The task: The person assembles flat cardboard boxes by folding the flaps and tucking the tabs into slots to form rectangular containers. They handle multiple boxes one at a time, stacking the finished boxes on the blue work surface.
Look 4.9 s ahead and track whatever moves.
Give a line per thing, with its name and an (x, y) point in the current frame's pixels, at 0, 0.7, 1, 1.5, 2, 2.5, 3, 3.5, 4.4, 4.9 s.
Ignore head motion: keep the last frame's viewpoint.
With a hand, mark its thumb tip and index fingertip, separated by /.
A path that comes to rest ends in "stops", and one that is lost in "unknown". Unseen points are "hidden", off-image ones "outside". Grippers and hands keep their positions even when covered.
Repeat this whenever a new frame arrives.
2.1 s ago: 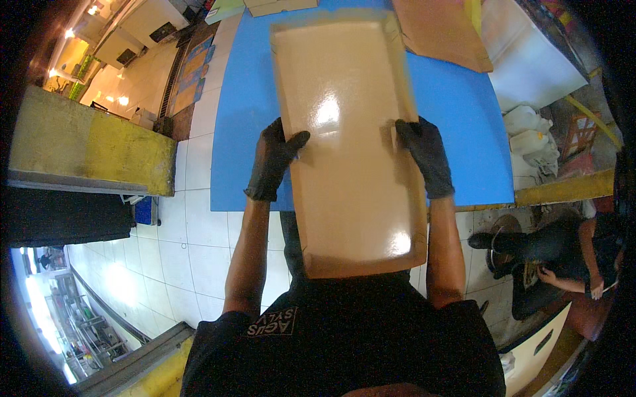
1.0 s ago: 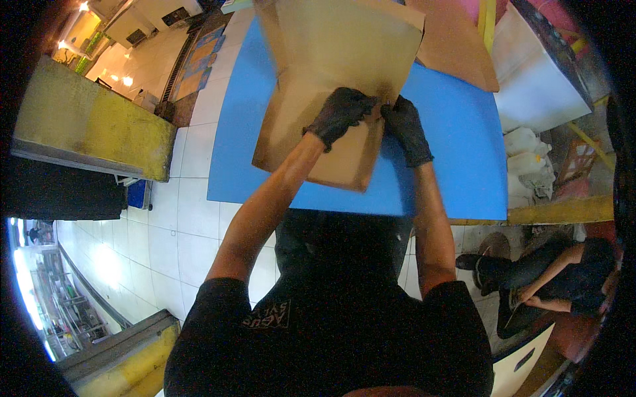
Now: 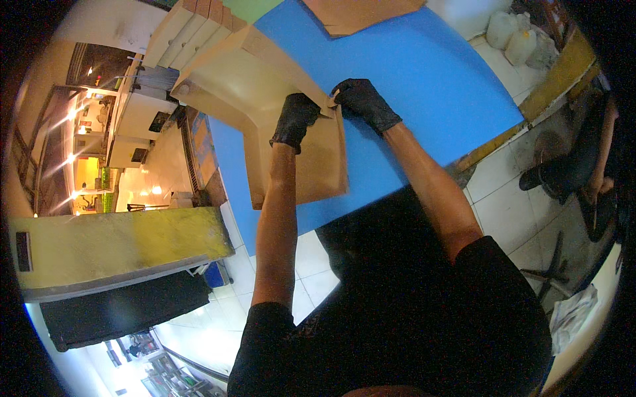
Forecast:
brown cardboard box: (270, 114) (267, 118) (268, 122) (269, 123) (273, 121) (277, 123) (310, 98) (317, 75) (323, 75) (326, 80)
left hand: (317, 111)/(309, 115) (322, 126)/(314, 125) (325, 124)/(318, 124) (329, 122)/(320, 121) (334, 124)/(322, 123) (334, 119)/(332, 119) (270, 129)/(277, 131) (305, 123)/(294, 121) (299, 128)/(296, 129) (300, 129)/(300, 129)
right hand: (336, 103)/(335, 100) (334, 105)/(334, 101) (334, 107)/(334, 105) (333, 107)/(334, 105) (332, 101)/(335, 91) (346, 122)/(345, 109) (368, 71)/(366, 69) (302, 129)/(304, 125) (305, 123)/(306, 120) (309, 131)/(311, 127)

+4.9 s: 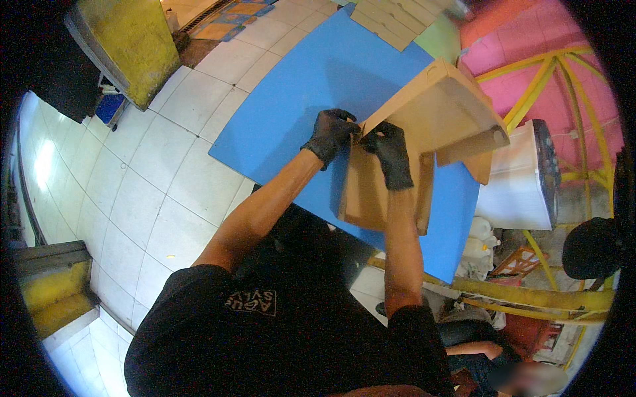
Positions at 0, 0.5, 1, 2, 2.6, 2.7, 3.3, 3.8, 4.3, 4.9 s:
brown cardboard box: (415, 139) (418, 140) (414, 134) (400, 161) (400, 149) (401, 143) (383, 111) (415, 113) (433, 74) (447, 67)
left hand: (357, 127)/(354, 125) (356, 129)/(356, 128) (357, 130)/(355, 114) (342, 101)/(365, 91) (332, 160)/(326, 138) (341, 139)/(334, 119) (361, 141)/(367, 130) (336, 87)/(349, 97) (373, 89)/(374, 81) (364, 31)/(353, 26)
right hand: (364, 138)/(366, 137) (364, 138)/(367, 138) (362, 137)/(363, 136) (437, 169)/(440, 154) (384, 209)/(416, 183) (382, 204)/(414, 179) (367, 181)/(402, 149) (410, 178)/(426, 148) (437, 138)/(454, 134) (456, 103)/(466, 96)

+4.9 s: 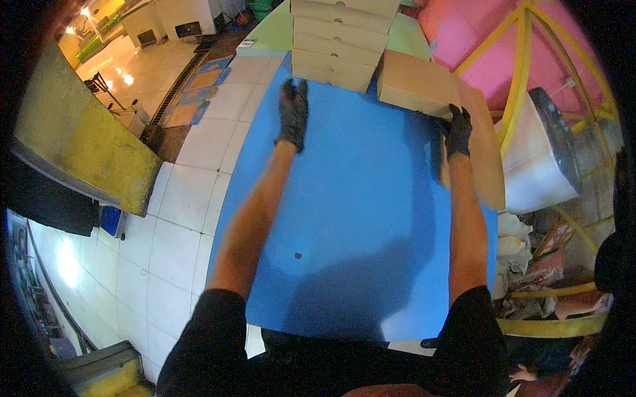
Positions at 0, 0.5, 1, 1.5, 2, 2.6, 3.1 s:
brown cardboard box: (415, 84) (395, 79) (379, 73) (394, 80) stops
flat brown cardboard box blank: (481, 144) (481, 144) (481, 144) (481, 144) (464, 134) (469, 132) (473, 129)
left hand: (304, 84)/(292, 81) (295, 76)/(291, 53) (280, 79)/(270, 61) (270, 87)/(245, 67) (275, 172)/(258, 134) (281, 214)/(273, 179) (292, 215)/(287, 184)
right hand: (440, 117)/(448, 104) (407, 108)/(415, 86) (395, 100)/(390, 82) (430, 163)/(445, 141) (437, 170)/(436, 162) (434, 159)/(435, 158) (434, 152)/(435, 152)

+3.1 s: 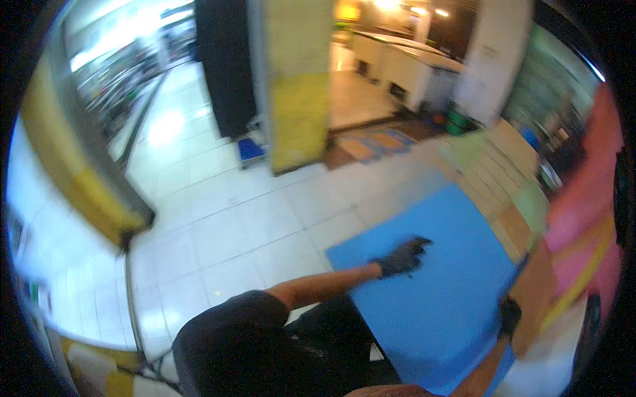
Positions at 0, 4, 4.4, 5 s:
flat brown cardboard box blank: (535, 293) (454, 306) (436, 298) (440, 294)
left hand: (412, 259)/(426, 239) (536, 219)/(542, 207) (508, 215)/(516, 202) (466, 201)/(472, 195)
right hand: (501, 295)/(501, 298) (558, 278)/(561, 276) (554, 303)/(559, 288) (535, 327)/(549, 302)

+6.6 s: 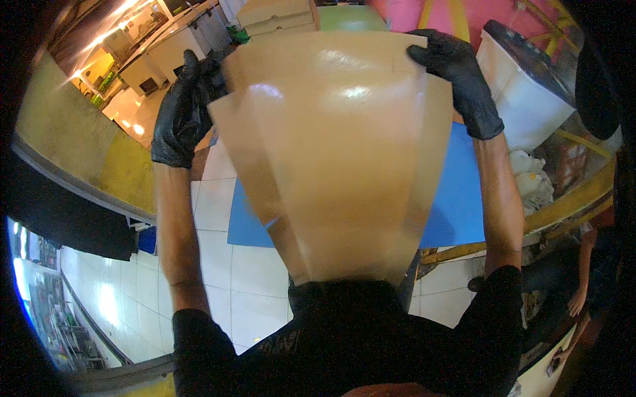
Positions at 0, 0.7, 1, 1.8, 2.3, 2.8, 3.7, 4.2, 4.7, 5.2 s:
flat brown cardboard box blank: (343, 164) (337, 180) (339, 181) (348, 175) (345, 160) (346, 179) (336, 206) (340, 210) (341, 211) (343, 205)
left hand: (211, 73)/(227, 63) (267, 107)/(275, 105) (263, 119)/(274, 118) (291, 148)/(291, 148) (294, 160)/(292, 157) (289, 167)/(293, 168) (294, 199)/(300, 204) (303, 242)/(307, 250) (305, 257)/(303, 253) (307, 268)/(311, 275)
right hand: (408, 54)/(402, 43) (411, 95)/(402, 91) (405, 111)/(396, 108) (400, 129)/(395, 123) (402, 118)/(395, 117) (392, 146)/(389, 148) (395, 210)/(389, 216) (396, 239)/(394, 236) (396, 255)/(393, 252) (394, 259)/(393, 255)

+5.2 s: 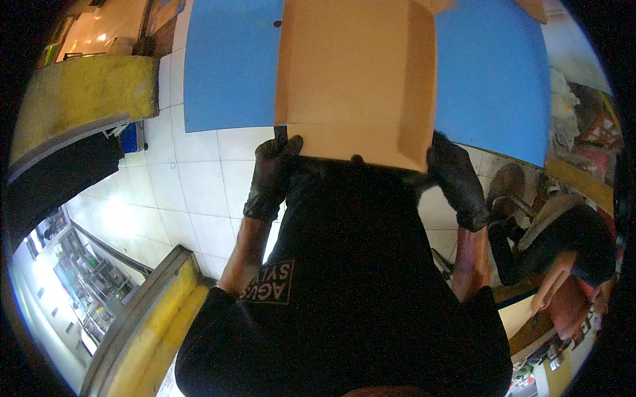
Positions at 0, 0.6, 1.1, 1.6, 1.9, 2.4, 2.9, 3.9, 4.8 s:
flat brown cardboard box blank: (358, 55) (405, 38) (458, 185) (599, 196) (579, 103) (541, 49) (479, 14) (341, 54) (364, 22)
left hand: (303, 140)/(309, 148) (422, 195)/(430, 168) unknown
right hand: (425, 145)/(421, 135) (502, 141)/(514, 128) unknown

